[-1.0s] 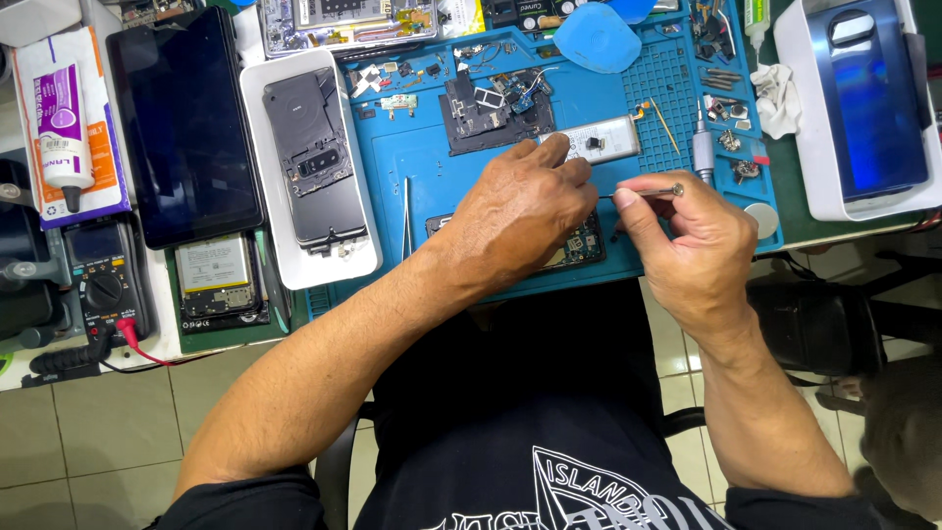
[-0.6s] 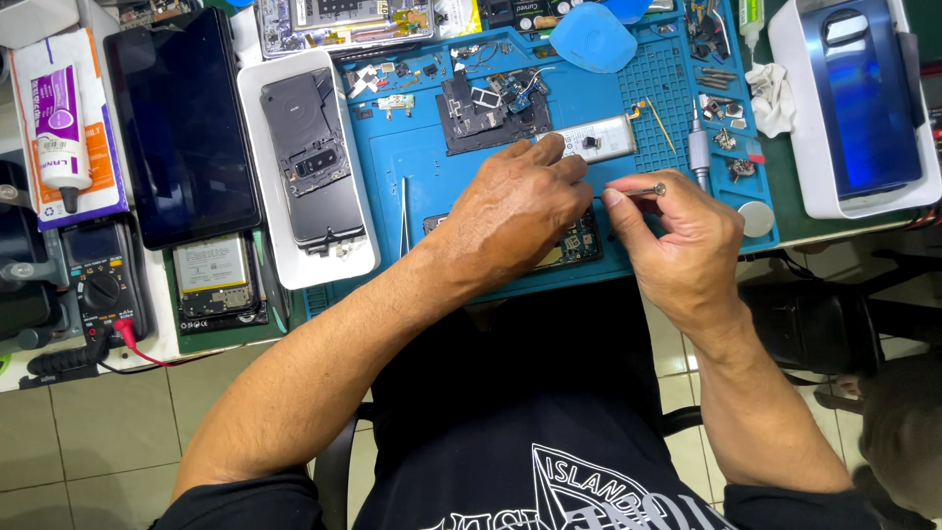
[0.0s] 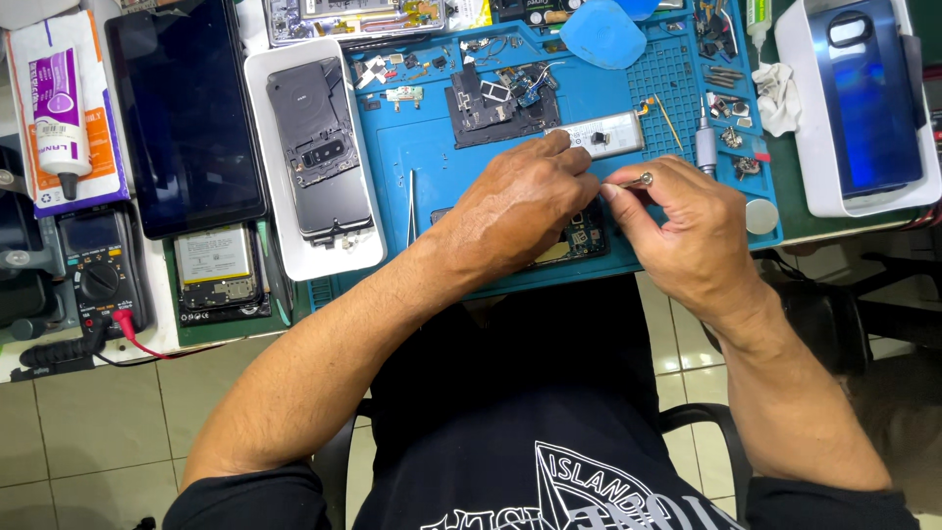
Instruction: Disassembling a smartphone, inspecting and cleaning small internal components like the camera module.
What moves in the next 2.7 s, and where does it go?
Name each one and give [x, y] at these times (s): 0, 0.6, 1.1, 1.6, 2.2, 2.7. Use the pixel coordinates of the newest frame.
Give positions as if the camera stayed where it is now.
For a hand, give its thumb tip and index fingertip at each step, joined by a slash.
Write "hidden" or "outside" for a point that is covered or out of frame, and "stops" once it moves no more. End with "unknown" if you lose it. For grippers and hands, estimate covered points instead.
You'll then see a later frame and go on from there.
silver precision screwdriver: [624, 184] [617, 184] [618, 180] [613, 185] [646, 180] [647, 188]
right hand: [610, 179]/[611, 179] [607, 180]/[599, 179] [606, 179]/[598, 182] [601, 185]/[593, 186] [623, 179]/[626, 182] [623, 188]/[626, 188]

